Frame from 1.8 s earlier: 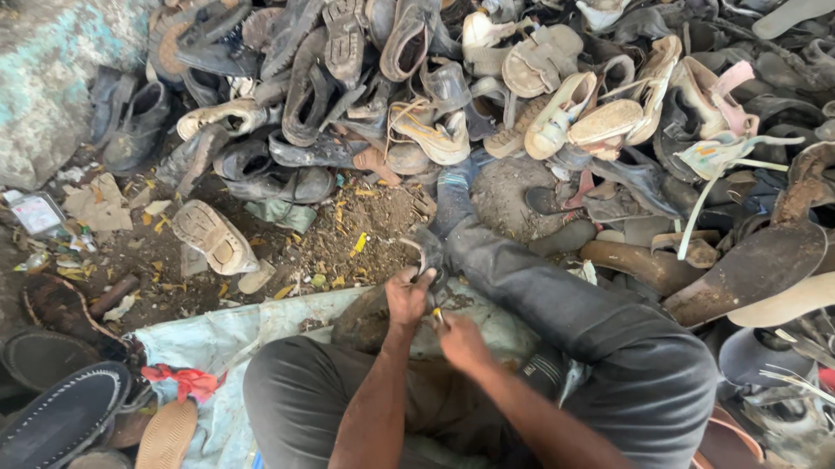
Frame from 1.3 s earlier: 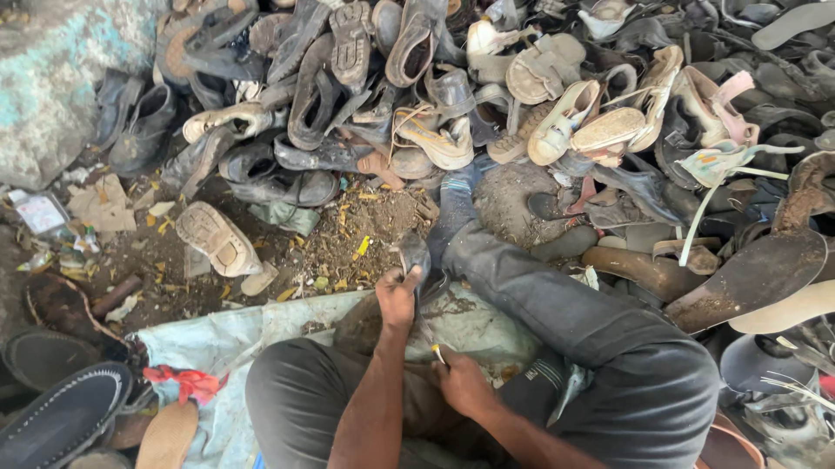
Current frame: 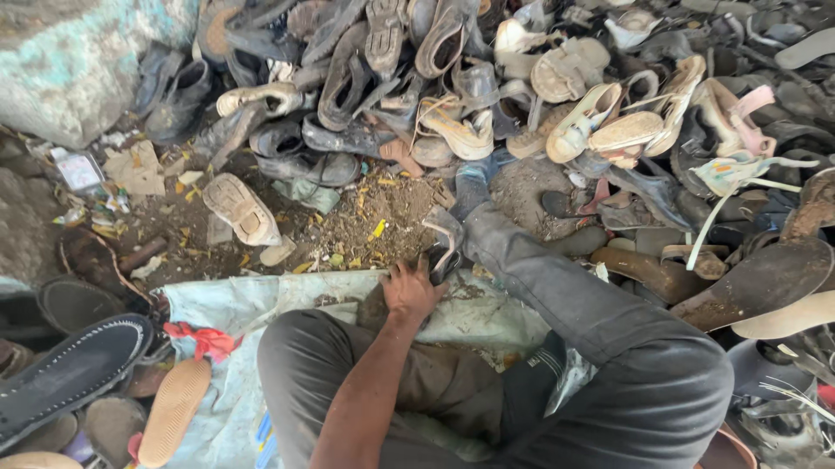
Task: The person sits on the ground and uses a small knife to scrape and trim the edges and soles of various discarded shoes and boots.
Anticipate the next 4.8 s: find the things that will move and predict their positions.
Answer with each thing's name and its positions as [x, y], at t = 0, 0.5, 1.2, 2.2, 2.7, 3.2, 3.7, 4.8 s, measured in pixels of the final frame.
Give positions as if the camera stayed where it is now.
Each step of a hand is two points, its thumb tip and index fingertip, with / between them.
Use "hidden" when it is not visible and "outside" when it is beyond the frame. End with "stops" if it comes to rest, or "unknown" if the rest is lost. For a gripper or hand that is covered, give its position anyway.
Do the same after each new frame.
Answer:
small knife with yellow-marked handle: hidden hidden [444, 293] [441, 309] [435, 305] [438, 319] [427, 353] [455, 318]
dark shoe with brown lining: [437, 253] [436, 235] [410, 263] [410, 264] [408, 265] [408, 265] [409, 265] [410, 249]
left hand: [447, 286]/[420, 254] [447, 265]/[412, 245] [424, 260]/[404, 261] [422, 260]/[404, 261] [419, 261]/[401, 258] [419, 258]/[401, 255] [419, 251]/[402, 250] [445, 265]/[392, 249]

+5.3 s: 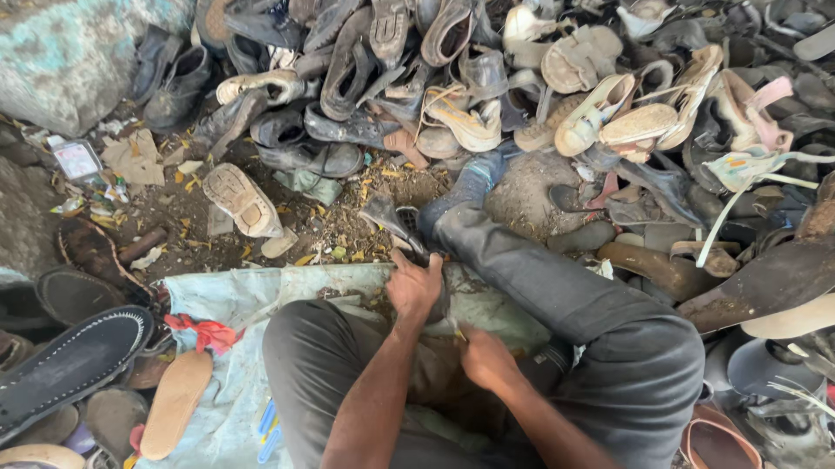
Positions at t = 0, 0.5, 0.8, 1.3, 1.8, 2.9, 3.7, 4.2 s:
small knife with yellow-marked handle: [458, 332] [450, 334] [451, 348] [439, 321] [457, 281] [409, 242] [408, 253] [419, 263]
dark shoe with brown lining: [410, 248] [412, 254] [412, 254] [408, 259] [396, 260] stops
left hand: [437, 257]/[394, 250] [424, 254]/[396, 252] [409, 255]/[400, 255] [381, 262]/[395, 271] [372, 275]/[369, 267] [386, 262]/[370, 277] [385, 261]/[368, 275] [384, 260]/[361, 274]
right hand: [459, 342]/[458, 333] [445, 350]/[452, 333] [448, 361]/[457, 339] [438, 344]/[442, 328] [465, 310]/[467, 289] [430, 263]/[423, 256] [429, 269]/[426, 263] [431, 273]/[427, 266]

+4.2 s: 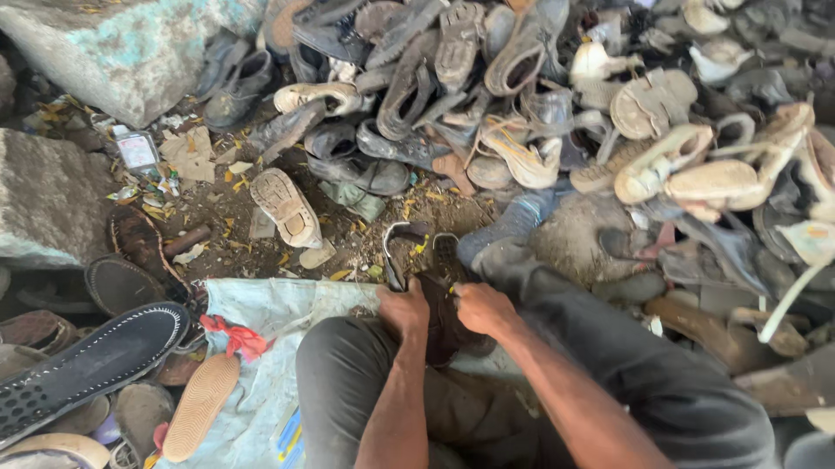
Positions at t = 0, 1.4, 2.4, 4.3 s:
small knife with yellow-marked handle: [450, 288] [465, 319] [490, 392] [507, 318]
dark shoe with brown lining: [428, 284] [415, 279] [405, 279] [360, 274]
left hand: [414, 279]/[390, 290] [403, 274]/[384, 287] [377, 262]/[362, 280] [337, 354]/[346, 324]
right hand: [462, 300]/[458, 292] [473, 332]/[471, 328] [499, 406]/[491, 383] [509, 348]/[517, 324]

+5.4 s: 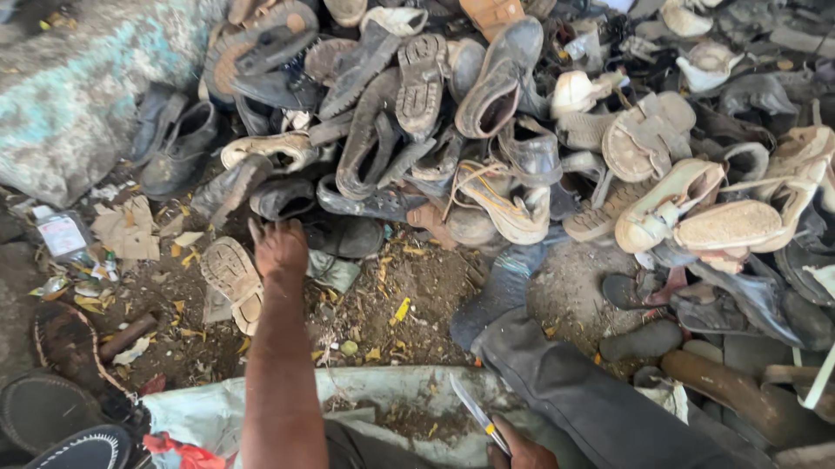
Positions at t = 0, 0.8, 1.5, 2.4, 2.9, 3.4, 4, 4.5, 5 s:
small knife with yellow-marked handle: [481, 417] [494, 376] [493, 377] [439, 346] [440, 354] [439, 359] [453, 390] [442, 407] [438, 427]
dusty black lace-up shoe: [337, 236] [413, 331] [439, 330] [441, 338] stops
left hand: [290, 234]/[290, 221] [397, 367]/[399, 341] [431, 350]/[428, 348] [431, 366]/[431, 364] [427, 369]/[428, 366] [429, 370]/[426, 371] [426, 352]/[422, 342] [429, 354]/[423, 346] [438, 360]/[426, 346]
right hand: [492, 447]/[492, 408] [500, 410]/[503, 385] [504, 416]/[507, 393] [462, 388]/[459, 356] [465, 405]/[462, 358] [463, 409]/[459, 363] [461, 413]/[459, 392] [447, 430]/[445, 424] [435, 448]/[437, 441]

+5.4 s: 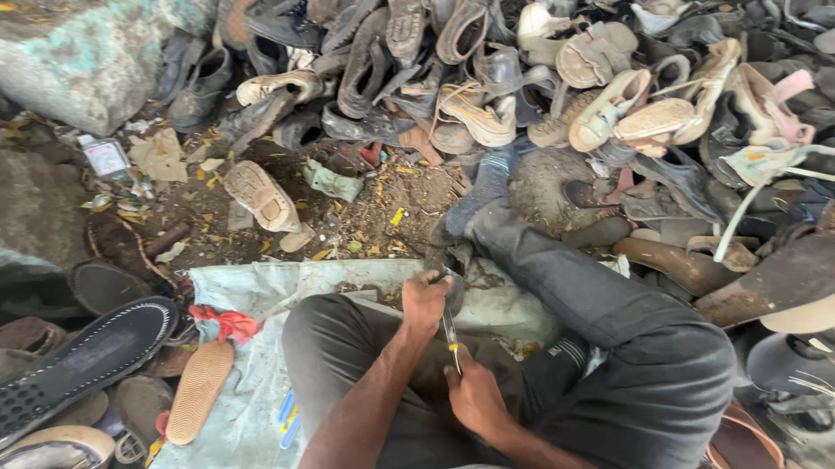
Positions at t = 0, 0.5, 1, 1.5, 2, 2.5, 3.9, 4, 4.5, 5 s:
small knife with yellow-marked handle: [451, 339] [466, 338] [462, 326] [447, 348] [479, 329] [491, 318] [446, 301] [446, 310] [451, 314] [475, 306]
dusty black lace-up shoe: [446, 271] [458, 279] [463, 281] [463, 282] [454, 259] [427, 256] [419, 261] [420, 259] [425, 256] [455, 276]
left hand: [449, 279]/[448, 285] [464, 280]/[464, 286] [456, 276]/[459, 277] [454, 304]/[465, 286] [458, 309]/[454, 305] [477, 271]/[461, 275] [427, 241]/[432, 245] [422, 241]/[427, 243] [449, 269]/[456, 251] [465, 271]/[460, 263]
right hand: [450, 366]/[455, 352] [460, 360]/[469, 343] [450, 342]/[452, 338] [440, 345]/[441, 334] [475, 356]/[474, 343] [500, 337]/[498, 335] [444, 315]/[449, 308] [447, 330]/[452, 313] [457, 335]/[457, 320] [475, 322]/[478, 305]

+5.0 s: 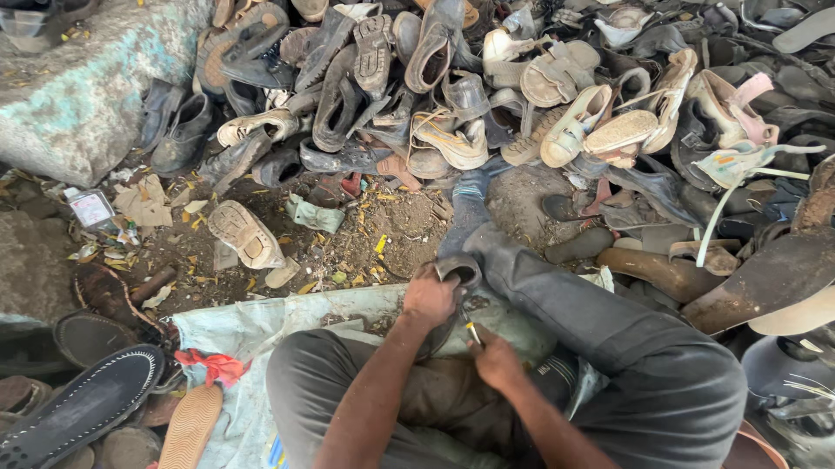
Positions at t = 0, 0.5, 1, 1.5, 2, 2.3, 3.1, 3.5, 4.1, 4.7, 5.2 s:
small knife with yellow-marked handle: [470, 326] [471, 326] [473, 348] [455, 375] [457, 372] [457, 364] [471, 327] [474, 343] [485, 342] [478, 351] [477, 378]
dusty black lace-up shoe: [446, 297] [441, 295] [441, 295] [441, 294] [446, 285] [441, 274] [430, 272] [428, 279] stops
left hand: [457, 292]/[451, 284] [453, 288]/[444, 279] [453, 287]/[450, 277] [448, 281]/[445, 276] [454, 322]/[423, 270] [447, 302]/[405, 265] [454, 284]/[412, 279] [453, 283]/[421, 291] [456, 286]/[432, 298] [449, 282]/[430, 299] [446, 284]/[431, 299]
right hand: [470, 343]/[473, 324] [476, 342]/[472, 322] [478, 368]/[473, 359] [462, 394]/[462, 381] [464, 391]/[464, 374] [462, 382]/[463, 366] [474, 337]/[475, 332] [475, 357]/[477, 345] [484, 355]/[483, 343] [479, 370]/[481, 367] [481, 408]/[487, 380]

